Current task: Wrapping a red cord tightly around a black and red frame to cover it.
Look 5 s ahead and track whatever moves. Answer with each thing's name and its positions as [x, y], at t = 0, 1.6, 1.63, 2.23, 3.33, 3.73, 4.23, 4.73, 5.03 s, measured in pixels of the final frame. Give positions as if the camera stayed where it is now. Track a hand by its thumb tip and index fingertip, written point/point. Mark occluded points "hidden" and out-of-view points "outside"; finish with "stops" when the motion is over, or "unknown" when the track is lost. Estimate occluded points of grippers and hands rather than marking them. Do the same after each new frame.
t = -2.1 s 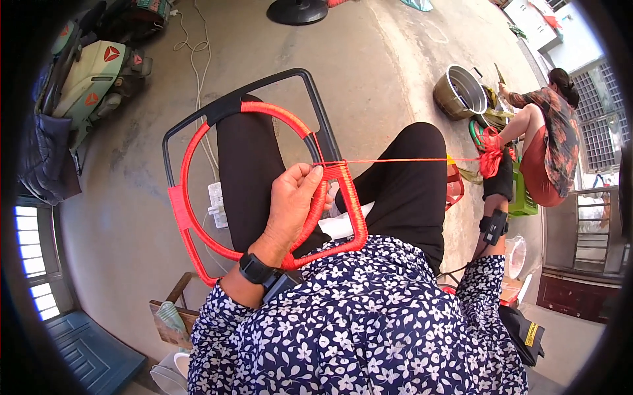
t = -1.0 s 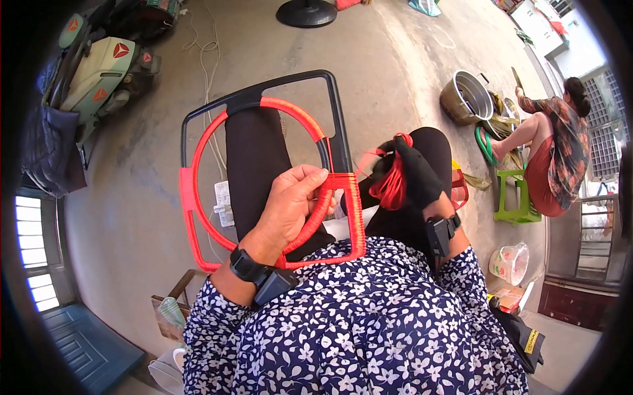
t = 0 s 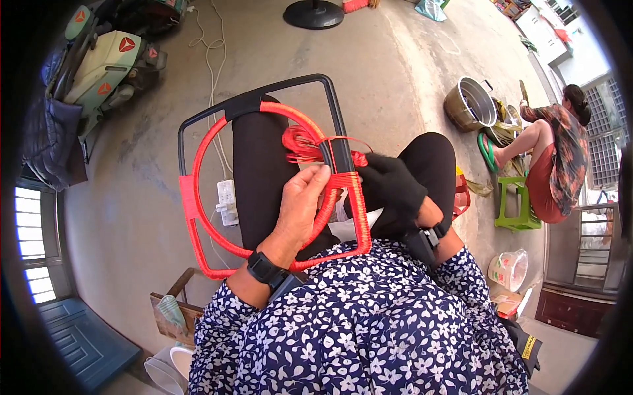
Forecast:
bundle of red cord: [309, 147] [498, 207] [500, 208] hidden [478, 191] [383, 195] [379, 186] [410, 186] [373, 133]
left hand: [326, 168]/[334, 169] [331, 174]/[333, 182] [331, 174]/[333, 182] [329, 180]/[333, 174] [324, 172]/[328, 176] [327, 173]/[327, 170] [327, 172]/[332, 178] [326, 173]/[334, 182] [312, 164]/[326, 161]
right hand: [361, 186]/[351, 168] [520, 194]/[514, 186] [524, 196]/[518, 188] [339, 198]/[337, 163] [486, 173]/[482, 167] [374, 175]/[365, 182] [360, 165]/[361, 176] [404, 149]/[394, 153] [367, 158]/[358, 138]

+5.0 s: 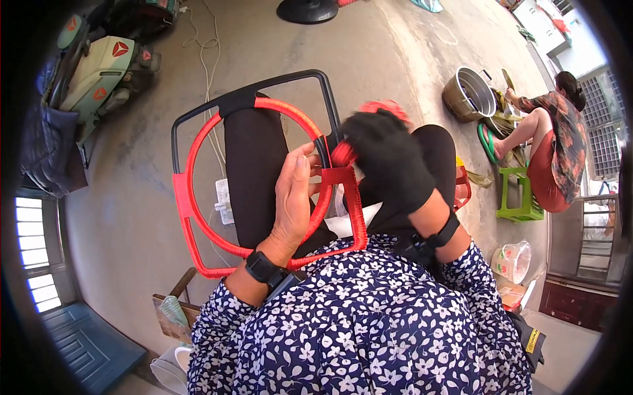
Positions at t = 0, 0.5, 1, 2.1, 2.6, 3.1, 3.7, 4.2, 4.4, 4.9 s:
bundle of red cord: [368, 123] [296, 150] [518, 181] [467, 177] [390, 201] [308, 167] [418, 164] [475, 147] [487, 157] [391, 181]
left hand: [307, 157]/[321, 153] [318, 165]/[323, 162] [323, 167]/[329, 172] [329, 167]/[329, 177] [321, 161]/[326, 166] [304, 169]/[303, 154] [337, 174]/[343, 188] [324, 167]/[327, 176] [323, 167]/[328, 176] [312, 159]/[321, 164]
right hand: [363, 149]/[352, 128] [338, 187]/[332, 175] [509, 160]/[505, 148] [486, 150]/[476, 151] [396, 213]/[382, 196] [331, 173]/[326, 134] [429, 161]/[426, 153] [467, 152]/[464, 151] [491, 146]/[485, 142] [386, 149]/[370, 159]

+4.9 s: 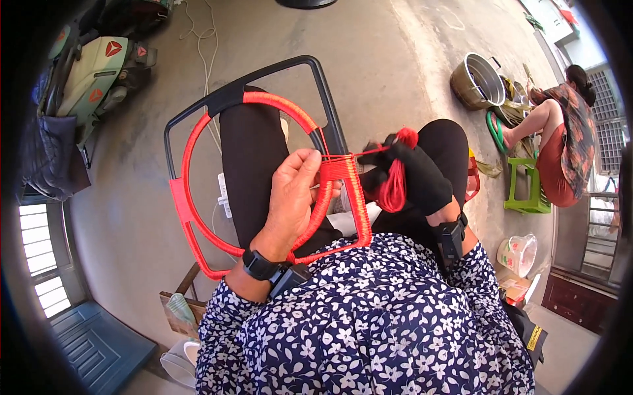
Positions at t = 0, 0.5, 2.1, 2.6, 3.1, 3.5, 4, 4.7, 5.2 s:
bundle of red cord: [396, 176] [393, 167] [440, 166] [390, 164] [515, 181] [460, 161] [349, 134] [419, 171] [389, 160]
left hand: [312, 154]/[322, 159] [326, 164]/[329, 171] [318, 161]/[320, 154] [326, 160]/[328, 161] [320, 157]/[326, 161] [325, 166]/[330, 159] [308, 154]/[305, 148] [323, 156]/[327, 162] [318, 155]/[327, 161]
right hand: [390, 143]/[373, 152] [394, 129]/[381, 141] [437, 156]/[441, 140] [378, 164]/[376, 172] [473, 153]/[463, 142] [342, 180]/[335, 147] [357, 136]/[356, 117] [423, 143]/[409, 136] [399, 117]/[389, 129]

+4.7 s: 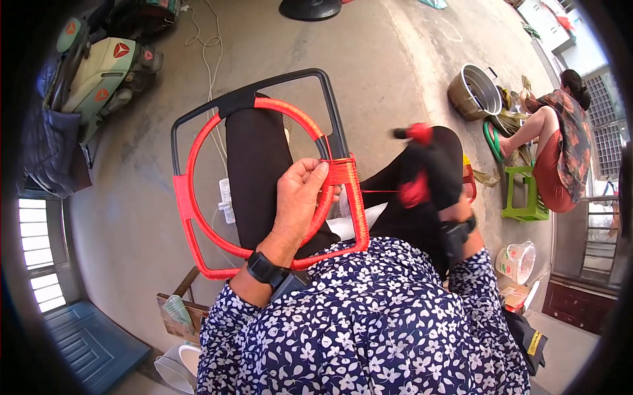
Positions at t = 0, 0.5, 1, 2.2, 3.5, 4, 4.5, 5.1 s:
bundle of red cord: [416, 178] [387, 166] [405, 146] [425, 142] [456, 181] [531, 180] [470, 171] [360, 162]
left hand: [323, 162]/[327, 168] [319, 161]/[327, 167] [326, 163]/[332, 167] [329, 162]/[332, 152] [323, 158]/[324, 166] [325, 163]/[326, 170] [314, 178]/[318, 171] [308, 168]/[301, 155]
right hand: [420, 150]/[407, 144] [397, 125]/[387, 136] [391, 131]/[391, 128] [452, 138]/[437, 128] [472, 147]/[462, 138] [493, 186]/[480, 175] [331, 194]/[329, 157] [385, 158]/[379, 136]

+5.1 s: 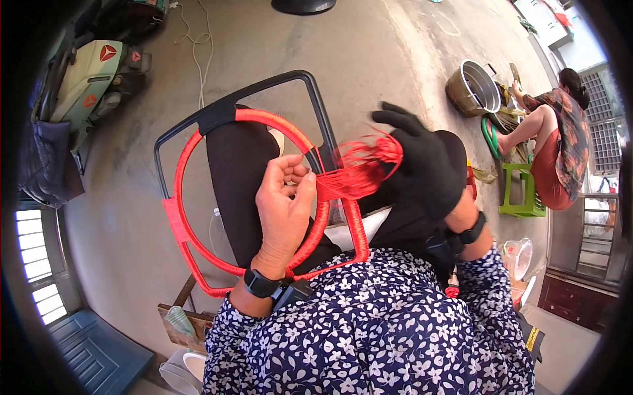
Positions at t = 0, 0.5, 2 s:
bundle of red cord: [364, 168] [444, 167] [279, 143]
left hand: [310, 175]/[302, 161] [315, 171]/[316, 165] [297, 167]/[308, 160]
right hand: [389, 164]/[384, 142] [446, 145]/[442, 141] [353, 146]/[344, 143]

